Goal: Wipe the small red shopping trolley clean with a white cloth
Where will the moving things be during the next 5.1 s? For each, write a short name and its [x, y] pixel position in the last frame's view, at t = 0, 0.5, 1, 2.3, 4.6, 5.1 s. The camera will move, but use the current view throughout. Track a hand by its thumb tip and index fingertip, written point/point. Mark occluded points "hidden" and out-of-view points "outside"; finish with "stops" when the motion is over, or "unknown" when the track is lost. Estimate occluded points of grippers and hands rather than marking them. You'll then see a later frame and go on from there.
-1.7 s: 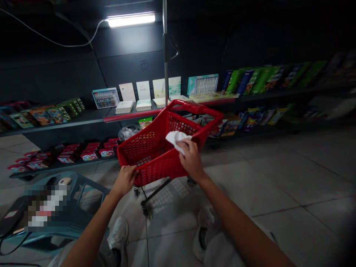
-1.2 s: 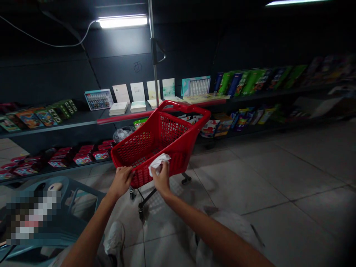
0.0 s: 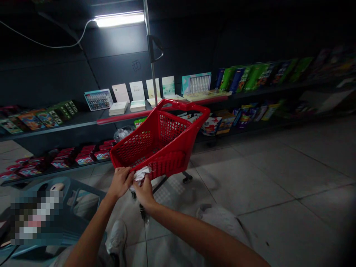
white cloth: [141, 175] [184, 147] [170, 161] [182, 146] [164, 167] [193, 155]
right hand: [135, 179]/[140, 172] [185, 150]/[186, 146] [167, 161]/[170, 157] [176, 150]/[183, 144] [166, 162]/[167, 161] [187, 156]/[192, 154]

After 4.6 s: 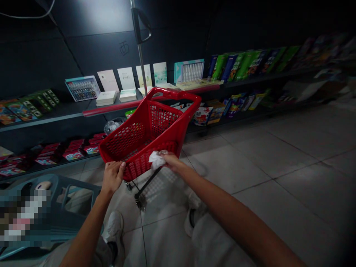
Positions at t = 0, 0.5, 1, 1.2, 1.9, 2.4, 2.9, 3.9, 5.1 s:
small red shopping trolley: [146, 139] [148, 141] [146, 141] [146, 142] [146, 145] [142, 147] [136, 154] [134, 149] [131, 149]
white cloth: [157, 159] [185, 145] [164, 163] [170, 144] [182, 122] [175, 132] [167, 150] [172, 110] [148, 152]
left hand: [124, 165]/[123, 173] [124, 167]/[123, 176] [122, 166]/[120, 176] [121, 167]/[119, 177] [113, 168]/[110, 180] [103, 164]/[106, 159] [138, 169]/[136, 152] [120, 163]/[121, 159] [109, 159]/[114, 154]
right hand: [159, 154]/[160, 153] [180, 146]/[184, 145] [159, 160]/[160, 159] [170, 147]/[170, 145] [188, 120]/[184, 114] [181, 128]/[180, 126] [171, 141]/[164, 146] [166, 107]/[169, 104] [157, 163]/[140, 161]

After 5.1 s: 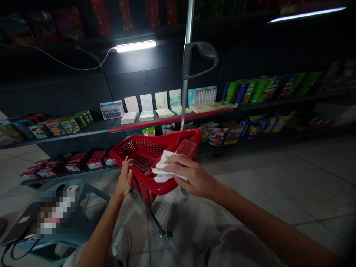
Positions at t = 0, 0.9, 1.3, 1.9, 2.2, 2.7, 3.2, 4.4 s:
small red shopping trolley: [151, 163] [150, 162] [145, 163] [145, 160] [145, 160] [146, 158] [153, 161] [149, 161]
white cloth: [167, 167] [182, 145] [201, 107] [172, 126] [170, 148] [143, 168] [167, 164] [178, 161]
left hand: [131, 170]/[134, 166] [172, 186]/[166, 163] [154, 172]/[148, 164] [134, 167]/[133, 162] [119, 168]/[123, 162] [114, 175]/[117, 167] [123, 168]/[122, 166] [115, 163]/[117, 161]
right hand: [173, 176]/[161, 173] [190, 147]/[182, 143] [212, 106]/[210, 97] [178, 114]/[175, 107] [174, 138]/[169, 131] [148, 165]/[143, 161] [174, 159]/[167, 154] [186, 162]/[174, 154]

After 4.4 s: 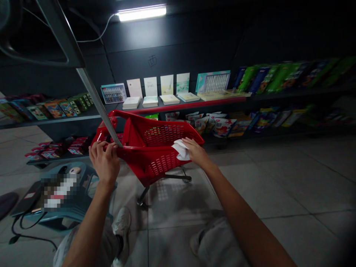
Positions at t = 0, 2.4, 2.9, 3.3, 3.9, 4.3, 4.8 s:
white cloth: [181, 149] [184, 151] [184, 151] [184, 151] [152, 153] [175, 151] [152, 154]
right hand: [190, 151]/[178, 141] [189, 150]/[182, 144] [188, 151]/[181, 143] [189, 150]/[181, 143] [152, 151]/[148, 144] [183, 154]/[170, 145] [161, 152]/[152, 142]

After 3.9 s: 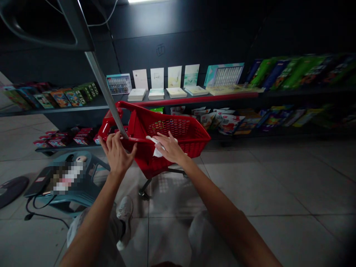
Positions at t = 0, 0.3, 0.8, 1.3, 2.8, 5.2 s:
white cloth: [158, 145] [180, 145] [158, 147] [170, 149] hidden hidden
right hand: [158, 144]/[154, 136] [188, 148]/[176, 139] [167, 145]/[158, 134] [180, 151]/[169, 140] unknown

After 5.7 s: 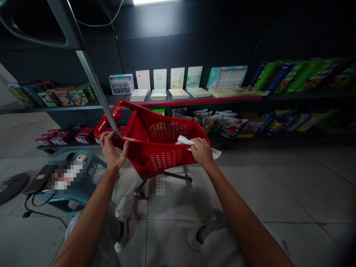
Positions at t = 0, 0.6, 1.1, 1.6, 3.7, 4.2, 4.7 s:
small red shopping trolley: [156, 143] [153, 144] [150, 142] [146, 142] [163, 141] [163, 142] [163, 139]
white cloth: [192, 145] [192, 153] [184, 162] [175, 166] hidden [196, 171] [182, 175]
left hand: [128, 142]/[115, 132] [136, 148]/[113, 139] [147, 149]/[130, 145] [157, 153]/[135, 149] [150, 145]/[145, 138] [159, 160]/[149, 142] [157, 160]/[148, 142]
right hand: [194, 145]/[189, 142] [196, 154]/[193, 155] [189, 165]/[183, 162] [182, 170]/[177, 168] unknown

